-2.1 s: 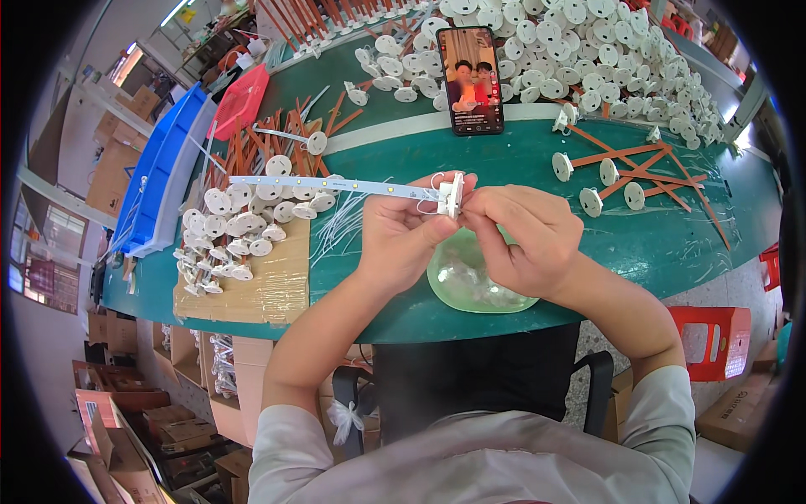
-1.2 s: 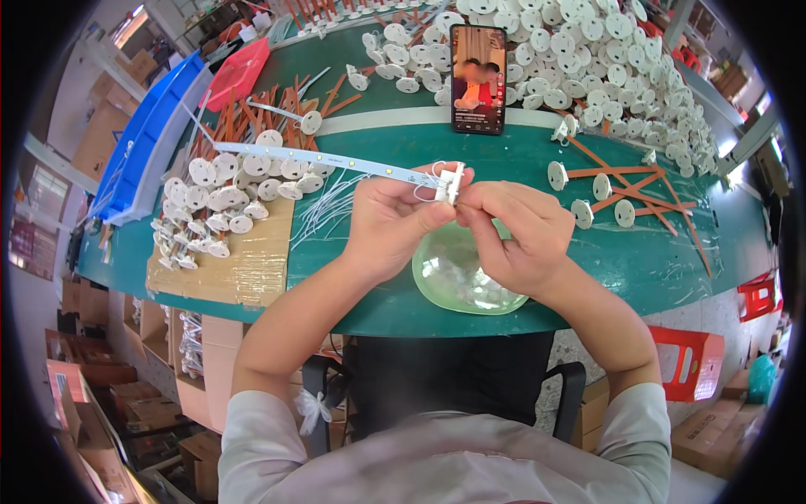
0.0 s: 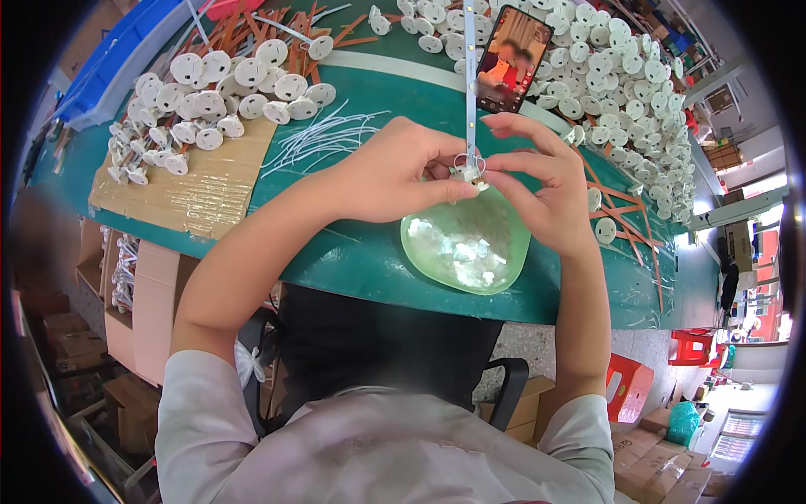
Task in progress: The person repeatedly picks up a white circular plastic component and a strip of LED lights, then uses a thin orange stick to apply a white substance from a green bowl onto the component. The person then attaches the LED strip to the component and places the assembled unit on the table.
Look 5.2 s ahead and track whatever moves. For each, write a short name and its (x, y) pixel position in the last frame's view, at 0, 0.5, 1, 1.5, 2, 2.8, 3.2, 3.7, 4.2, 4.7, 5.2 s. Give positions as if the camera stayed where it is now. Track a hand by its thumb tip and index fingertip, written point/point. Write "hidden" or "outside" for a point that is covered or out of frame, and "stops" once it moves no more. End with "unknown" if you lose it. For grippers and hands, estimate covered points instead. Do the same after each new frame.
LED strip with white round base: (471, 78) (469, 90) (472, 94) (460, 66) (467, 49) outside (81, 74) stops
LED strip with white round base: (652, 249) (652, 249) (652, 249) (652, 249) (652, 249) (652, 249) (652, 249) (652, 249) (652, 249) (653, 257) (586, 129)
left hand: (462, 196)/(472, 168) (462, 181)/(482, 149) (460, 172)/(483, 136) (455, 160)/(471, 126) (449, 177)/(471, 141) (176, 22)/(168, 23) (194, 21)/(179, 9) (431, 132)/(431, 127) (442, 143)/(434, 139) (453, 154)/(446, 151) (469, 160)/(495, 107)
right hand: (493, 177)/(485, 162) (494, 158)/(498, 151) (534, 130)/(536, 121) (502, 155)/(504, 144) (486, 163)/(481, 155) (500, 132)/(499, 131) (495, 143)/(492, 140) (538, 136)/(539, 136) (587, 167)/(590, 157) (647, 228)/(648, 219) (570, 150)/(567, 128)

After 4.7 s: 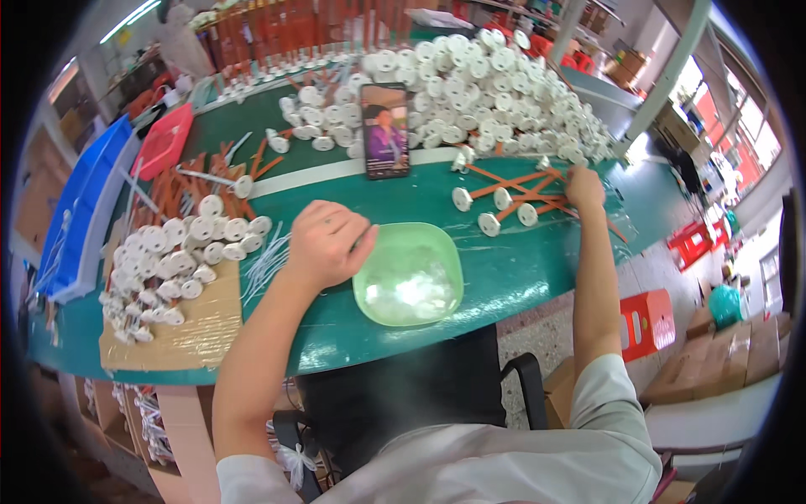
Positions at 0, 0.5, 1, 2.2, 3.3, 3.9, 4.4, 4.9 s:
LED strip with white round base: (589, 204) (439, 164) (362, 129) (301, 153) (278, 161) (313, 229) (317, 225) (322, 225)
left hand: (369, 229)/(362, 231) (378, 230)/(373, 186) (369, 219)/(374, 201) (366, 233)/(363, 188) (358, 220)/(350, 188) (370, 253)/(362, 195) (362, 254)/(360, 204) (375, 251)/(368, 206)
right hand: (573, 184)/(570, 176) (450, 178)/(438, 164) (382, 227)/(386, 209) (395, 239)/(395, 221) (393, 256)/(387, 256) (388, 235)/(386, 226) (383, 247)/(382, 235) (391, 242)/(393, 230)

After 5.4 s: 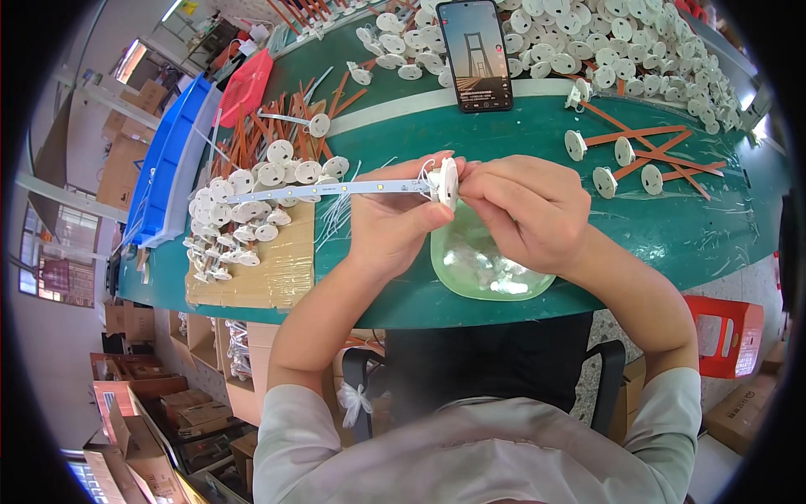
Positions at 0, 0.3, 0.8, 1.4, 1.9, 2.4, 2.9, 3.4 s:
LED strip with white round base: (346, 188) (338, 192) (194, 115) (127, 226) hidden hidden hidden hidden
LED strip with white round base: (636, 136) (636, 136) (636, 136) (636, 136) (631, 133) (625, 130) (530, 62) (417, 86)
left hand: (441, 219)/(442, 150) (462, 218)/(452, 153) (308, 124)/(294, 91) (182, 176)/(172, 190) (427, 137)/(424, 130) (431, 156)/(430, 141) (484, 209)/(499, 180) (469, 203)/(487, 162)
right hand: (472, 200)/(471, 184) (484, 207)/(477, 183) (484, 166)/(483, 147) (470, 177)/(474, 170) (579, 112)/(588, 104) (575, 77)/(574, 71) (525, 143)/(515, 125) (483, 201)/(479, 184)

